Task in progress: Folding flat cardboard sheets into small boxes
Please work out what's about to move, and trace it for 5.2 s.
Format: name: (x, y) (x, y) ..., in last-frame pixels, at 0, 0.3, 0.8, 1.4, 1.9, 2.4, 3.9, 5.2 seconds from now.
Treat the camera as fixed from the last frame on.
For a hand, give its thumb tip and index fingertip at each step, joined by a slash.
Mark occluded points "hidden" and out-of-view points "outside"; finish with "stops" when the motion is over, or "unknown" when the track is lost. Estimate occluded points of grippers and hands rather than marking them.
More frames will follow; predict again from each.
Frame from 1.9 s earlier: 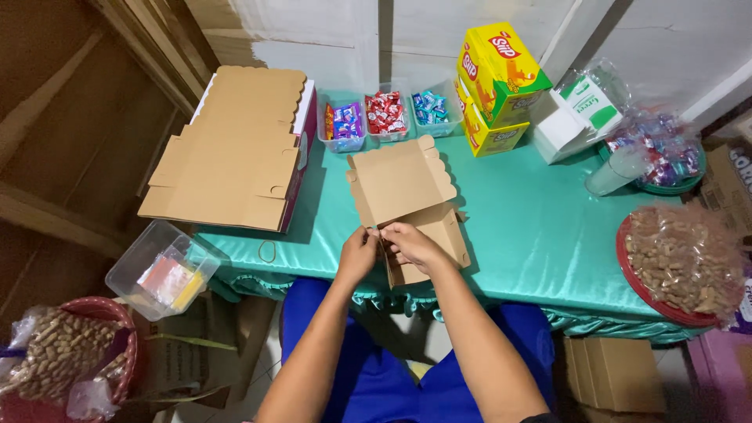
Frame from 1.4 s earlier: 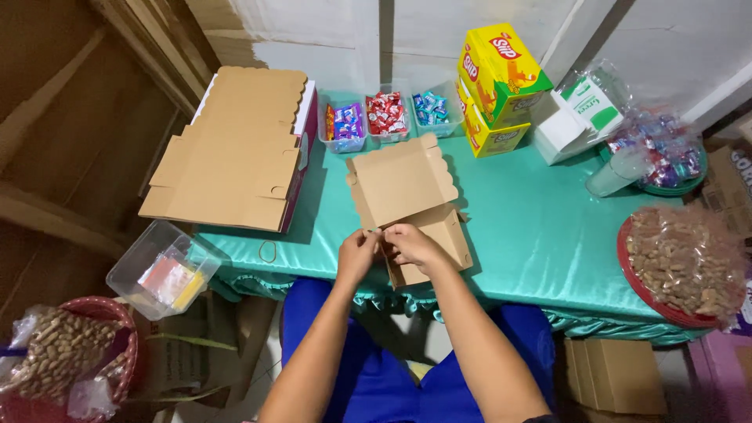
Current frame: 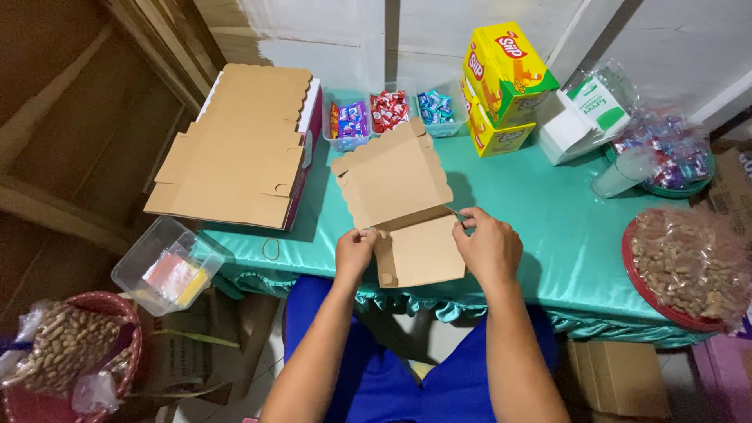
small brown cardboard box: (403, 214) (398, 215) (400, 220) (390, 226) (396, 227) (397, 224) (384, 235) (383, 238)
left hand: (375, 234)/(374, 240) (369, 237)/(367, 245) (385, 246)/(385, 247) (385, 244)/(383, 251) (391, 197)/(406, 226) (398, 206)/(398, 211) (393, 222)/(397, 221) (400, 227)/(402, 226)
right hand: (460, 228)/(463, 219) (454, 228)/(457, 218) (427, 227)/(435, 191) (409, 229)/(432, 199) (409, 234)/(428, 207) (424, 246)/(429, 209) (412, 221)/(419, 221) (411, 227)/(415, 225)

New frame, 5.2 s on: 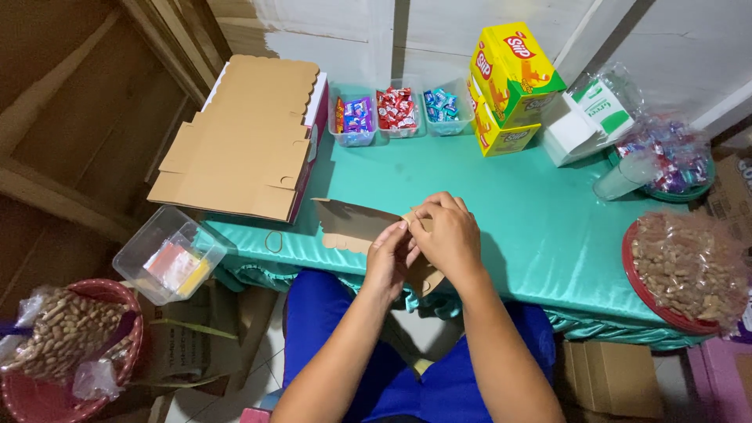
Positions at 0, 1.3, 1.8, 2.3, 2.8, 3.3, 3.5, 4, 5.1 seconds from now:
small brown cardboard box: (388, 234) (384, 230) (385, 229) (384, 229) (437, 208) (433, 213) (434, 215) (435, 226) (442, 232)
left hand: (405, 223)/(407, 222) (405, 228)/(406, 224) (404, 219)/(407, 220) (408, 218)/(414, 218) (380, 221)/(370, 211) (391, 212)/(384, 199) (385, 194)/(377, 174) (389, 197)/(394, 173) (385, 215)/(385, 212)
right hand: (417, 223)/(420, 221) (408, 238)/(414, 227) (404, 244)/(418, 220) (413, 235)/(421, 216) (484, 223)/(484, 212) (475, 234)/(473, 226) (477, 235)/(473, 227) (480, 221)/(485, 209) (396, 218)/(395, 211)

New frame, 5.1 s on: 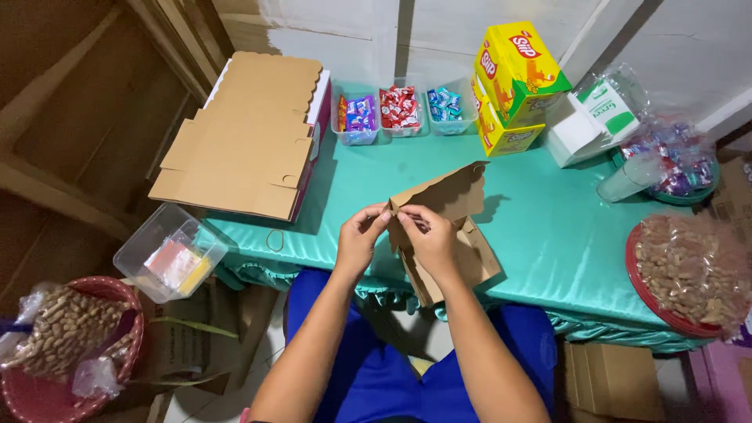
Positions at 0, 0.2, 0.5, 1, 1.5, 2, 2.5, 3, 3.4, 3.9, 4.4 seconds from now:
small brown cardboard box: (447, 233) (448, 235) (448, 236) (447, 235) (447, 237) (445, 239) (444, 236) (436, 236) (437, 243) (426, 249) (442, 256)
left hand: (389, 215)/(389, 212) (392, 216)/(391, 214) (393, 216)/(392, 214) (392, 217)/(392, 216) (390, 221)/(391, 218) (395, 224)/(394, 220) (395, 220)/(393, 217) (393, 214)/(391, 214) (382, 213)/(381, 214) (367, 200)/(367, 197) (380, 214)/(381, 219)
right hand: (400, 218)/(399, 211) (399, 220)/(400, 213) (400, 222)/(402, 216) (400, 225)/(402, 219) (404, 224)/(404, 216) (401, 224)/(403, 217) (403, 218)/(402, 218) (451, 204)/(476, 201) (468, 213)/(472, 202) (458, 223)/(446, 215) (447, 215)/(436, 204)

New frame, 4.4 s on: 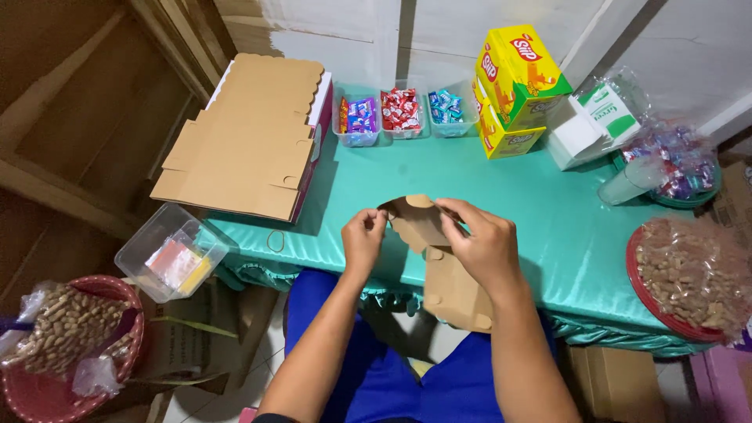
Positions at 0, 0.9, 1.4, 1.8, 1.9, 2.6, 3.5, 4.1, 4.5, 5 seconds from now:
small brown cardboard box: (444, 258) (461, 257) (460, 260) (461, 263) (461, 263) (462, 263) (459, 264) (451, 274) (444, 271) (440, 271)
left hand: (383, 215)/(383, 221) (393, 215)/(394, 216) (394, 216)/(395, 215) (393, 217)/(396, 217) (393, 219)/(395, 219) (394, 222)/(395, 219) (392, 218)/(394, 220) (396, 215)/(395, 216) (392, 209)/(392, 209) (391, 205)/(392, 206)
right hand: (449, 217)/(438, 206) (416, 211)/(411, 202) (406, 211)/(406, 210) (405, 214)/(402, 215) (405, 215)/(402, 215) (405, 217)/(404, 217) (410, 227)/(409, 219) (409, 232)/(411, 222) (406, 231)/(411, 222) (405, 225)/(407, 217)

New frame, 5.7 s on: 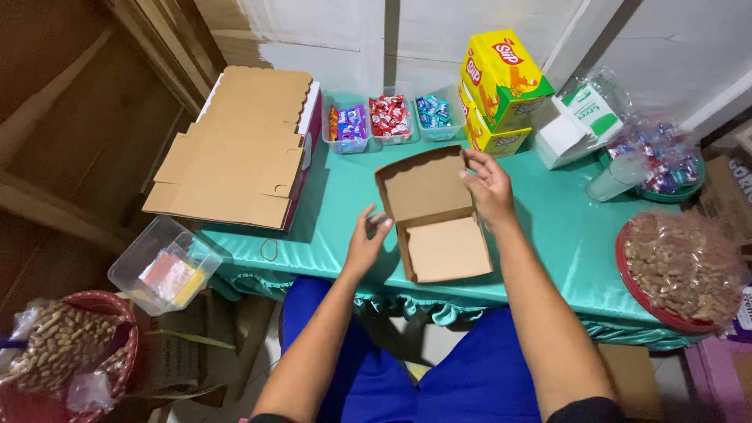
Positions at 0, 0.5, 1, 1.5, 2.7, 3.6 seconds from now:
small brown cardboard box: (435, 215) (439, 210) (428, 198) (428, 221) (425, 215) (425, 214)
left hand: (388, 220)/(373, 205) (396, 203)/(397, 201) (389, 186)/(388, 182) (380, 209)/(391, 193) (388, 246)/(380, 234) (409, 232)/(388, 203)
right hand: (456, 178)/(463, 153) (475, 214)/(480, 209) (467, 189)/(473, 190) (478, 213)/(467, 196) (456, 251)/(469, 240) (447, 226)/(463, 212)

